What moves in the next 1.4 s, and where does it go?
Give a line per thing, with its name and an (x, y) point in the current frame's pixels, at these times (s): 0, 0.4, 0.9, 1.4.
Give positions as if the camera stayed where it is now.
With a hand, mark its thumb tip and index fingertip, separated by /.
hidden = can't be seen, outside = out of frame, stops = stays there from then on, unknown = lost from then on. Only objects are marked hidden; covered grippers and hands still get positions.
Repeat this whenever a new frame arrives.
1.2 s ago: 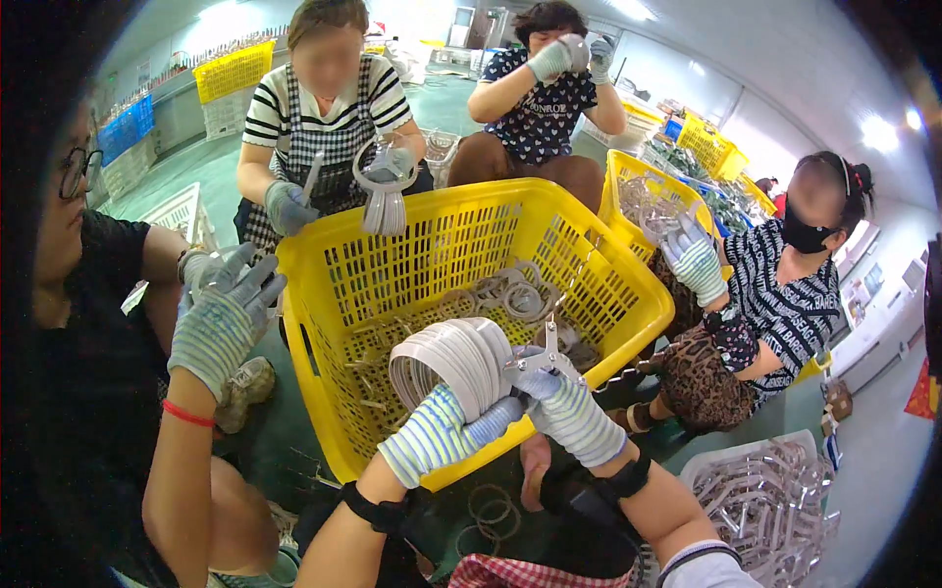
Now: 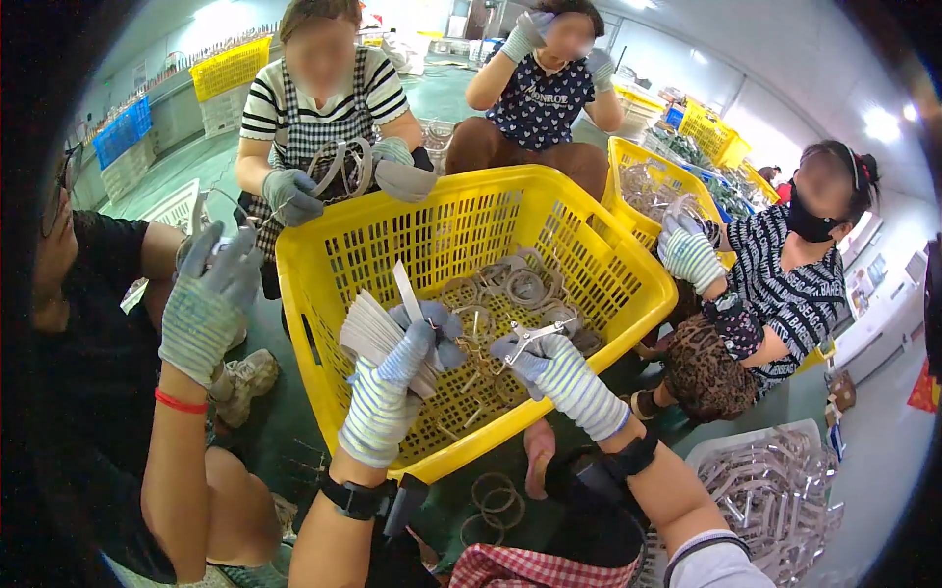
stack of gray plastic rings: (386, 338) (397, 358) (339, 338) (362, 332)
left hand: (422, 323)/(438, 315) (487, 367)/(494, 358) (397, 302)/(410, 304) (411, 312)/(425, 306)
right hand: (505, 355)/(497, 359) (531, 340)/(511, 344) (526, 353)/(511, 318) (523, 351)/(512, 339)

